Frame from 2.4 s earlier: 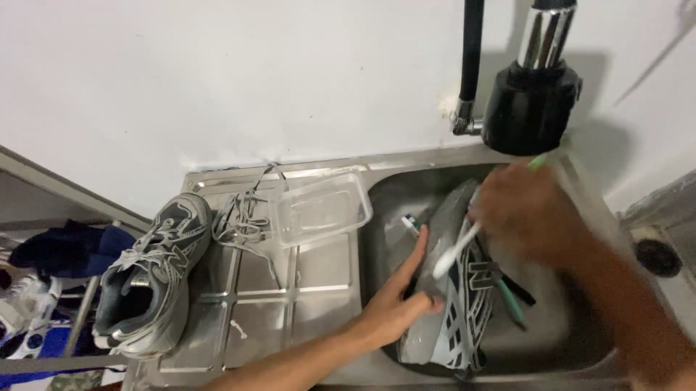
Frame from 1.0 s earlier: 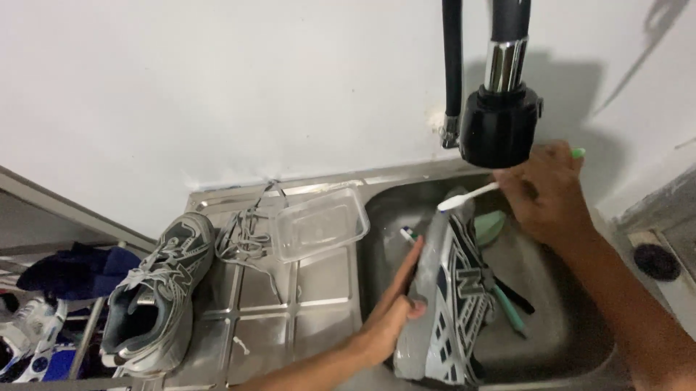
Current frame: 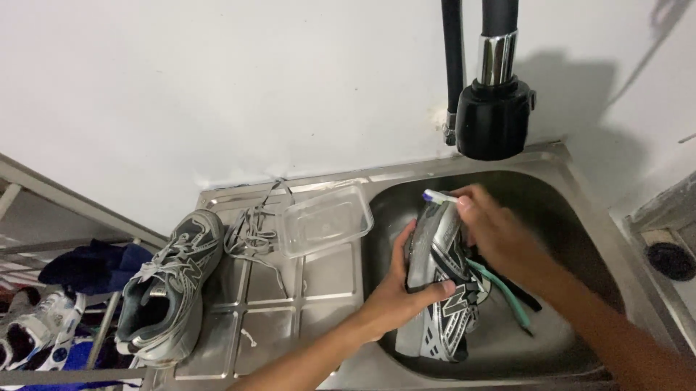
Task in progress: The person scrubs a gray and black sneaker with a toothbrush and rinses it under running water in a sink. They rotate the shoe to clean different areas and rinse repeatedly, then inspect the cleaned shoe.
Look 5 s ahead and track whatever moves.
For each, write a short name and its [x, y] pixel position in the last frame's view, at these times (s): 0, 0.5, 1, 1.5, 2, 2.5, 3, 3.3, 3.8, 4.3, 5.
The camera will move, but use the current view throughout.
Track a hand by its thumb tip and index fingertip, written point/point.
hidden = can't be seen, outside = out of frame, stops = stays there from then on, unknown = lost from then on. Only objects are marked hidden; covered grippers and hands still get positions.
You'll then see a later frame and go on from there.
gray and black unlaced sneaker: [437, 282] [441, 282] [436, 279] [438, 281] [436, 280] [441, 283] [443, 289] [445, 289] [449, 291] [450, 288] [444, 283]
white and green toothbrush: [468, 206] [480, 229] [487, 216] [506, 197] [490, 205] [478, 212] [522, 182] [519, 189] [537, 173] [512, 184] [525, 181]
left hand: [451, 285]/[415, 221] [455, 283]/[422, 220] [448, 275]/[418, 219] [451, 281]/[422, 222] [446, 277]/[419, 219] [451, 278]/[423, 224] [449, 284]/[419, 234] [453, 286]/[424, 233] [457, 290]/[426, 239] [457, 286]/[429, 233] [452, 283]/[427, 221]
right hand: [464, 200]/[449, 213] [469, 214]/[484, 230] [478, 200]/[488, 220] [508, 179]/[520, 198] [492, 191]/[491, 202] [477, 196]/[489, 214] [522, 164]/[524, 175] [514, 174]/[516, 183] [541, 152]/[551, 170] [511, 170]/[511, 171] [529, 160]/[536, 180]

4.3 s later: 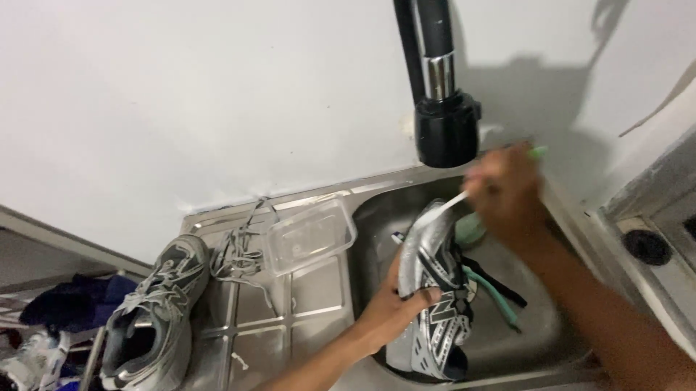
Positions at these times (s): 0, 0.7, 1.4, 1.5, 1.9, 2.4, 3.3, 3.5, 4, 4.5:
white and green toothbrush: [481, 188] [493, 183] [497, 181] [501, 182] [476, 198] [455, 224] [469, 203] [487, 183] [449, 227] [476, 195]
right hand: [478, 174]/[479, 176] [495, 164]/[503, 182] [499, 162]/[509, 179] [504, 161]/[515, 180] [473, 183]/[477, 193] [447, 213]/[459, 221] [463, 185]/[473, 199] [485, 166]/[494, 178] [435, 215]/[440, 217] [466, 176]/[473, 180]

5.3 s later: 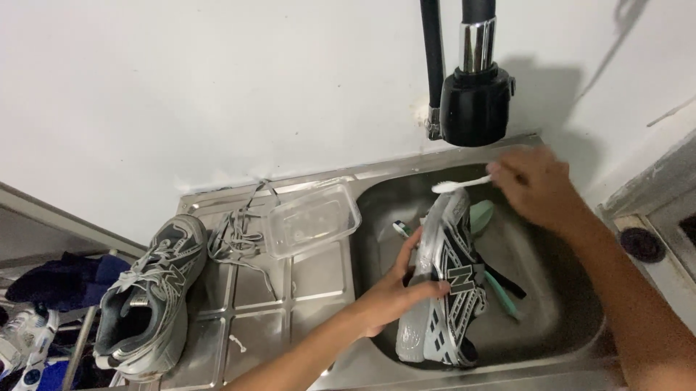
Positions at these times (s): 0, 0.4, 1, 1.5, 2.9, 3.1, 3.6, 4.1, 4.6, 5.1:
white and green toothbrush: [492, 178] [503, 180] [506, 174] [477, 198] [470, 204] [493, 184] [483, 194] [464, 224] [482, 200] [483, 189]
right hand: [494, 165]/[500, 187] [501, 169]/[508, 177] [511, 161]/[520, 183] [466, 184]/[476, 192] [462, 192]/[475, 207] [490, 174]/[497, 185] [480, 178]/[483, 186] [454, 210]/[470, 221] [473, 191]/[484, 201] [482, 170]/[492, 185]

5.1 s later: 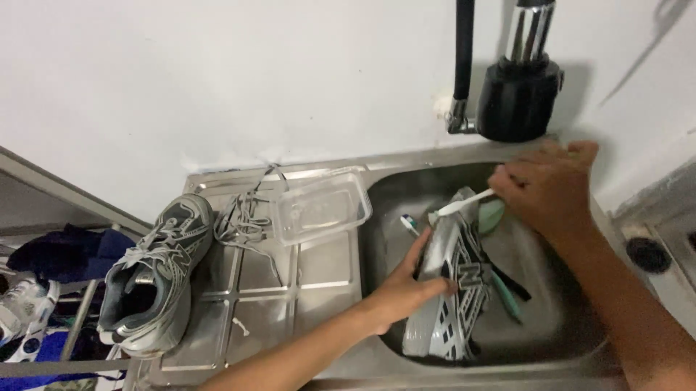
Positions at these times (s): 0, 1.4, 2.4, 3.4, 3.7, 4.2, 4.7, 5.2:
white and green toothbrush: [500, 189] [498, 194] [522, 184] [484, 227] [502, 203] [482, 227] [483, 237] [494, 252]
left hand: [453, 287]/[429, 227] [437, 250]/[435, 226] [426, 249]/[437, 229] [428, 248]/[438, 229] [429, 248]/[438, 227] [426, 249]/[439, 231] [419, 250]/[437, 228] [410, 243]/[437, 227]
right hand: [501, 169]/[510, 186] [496, 180]/[511, 202] [507, 174]/[516, 181] [476, 206]/[484, 220] [498, 190]/[509, 194] [473, 214]/[488, 217] [476, 219]/[494, 229] [493, 232]/[508, 245]

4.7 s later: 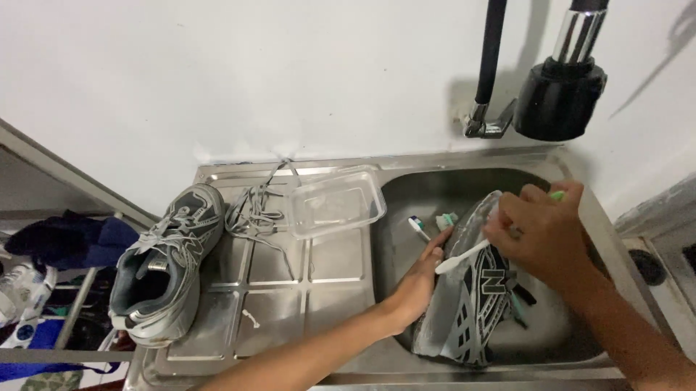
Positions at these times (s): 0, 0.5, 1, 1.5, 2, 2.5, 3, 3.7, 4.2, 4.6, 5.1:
gray and black unlaced sneaker: [465, 282] [462, 279] [480, 269] [474, 266] [448, 253] [454, 260] [455, 260] [459, 246] [466, 261] stops
white and green toothbrush: [498, 237] [508, 252] [533, 207] [563, 155] [498, 191] [493, 223] [515, 243] [503, 203] [522, 229] [502, 210] [526, 201]
left hand: [434, 247]/[451, 227] [429, 240]/[452, 226] [488, 295]/[440, 220] [477, 296]/[439, 232] [450, 255]/[402, 229] [469, 278]/[422, 239] [478, 280]/[421, 238] [458, 233]/[414, 228] [453, 242]/[442, 232] [454, 228]/[441, 227] [438, 222]/[434, 236]
right hand: [491, 219]/[509, 230] [507, 232]/[522, 246] [561, 102]/[563, 121] [619, 118]/[562, 139] [488, 198]/[475, 193] [478, 224]/[492, 245] [493, 217]/[494, 223] [493, 199]/[486, 209] [488, 196]/[482, 181] [463, 231]/[469, 191] [492, 188]/[474, 188]

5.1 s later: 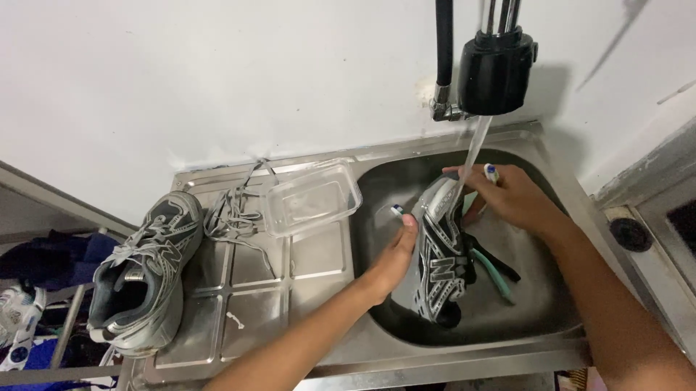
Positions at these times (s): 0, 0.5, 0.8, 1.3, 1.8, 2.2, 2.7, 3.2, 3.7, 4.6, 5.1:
gray and black unlaced sneaker: [439, 248] [426, 251] [439, 238] [449, 237] [449, 233] [428, 234] [428, 233] [426, 231] [423, 232] [488, 188] [482, 198]
white and green toothbrush: [493, 179] [492, 188] [499, 180] [509, 174] [511, 181] [503, 208] [494, 202] [486, 179] [497, 144] [525, 222] [489, 240]
left hand: [407, 208]/[411, 223] [401, 198]/[415, 220] [412, 207]/[408, 212] [415, 225]/[408, 239] [423, 242]/[413, 237] [399, 214]/[403, 222] [418, 224]/[406, 223] [400, 215]/[398, 219] [411, 216]/[413, 218] [374, 214]/[381, 193] [372, 206]/[414, 202]
right hand: [457, 169]/[443, 171] [446, 189]/[442, 193] [458, 170]/[475, 196] [468, 164]/[497, 203] [471, 158]/[493, 202] [462, 165]/[460, 181] [450, 164]/[453, 182] [460, 163]/[464, 180] [474, 109]/[462, 108] [569, 136]/[549, 133] [605, 169]/[529, 144]

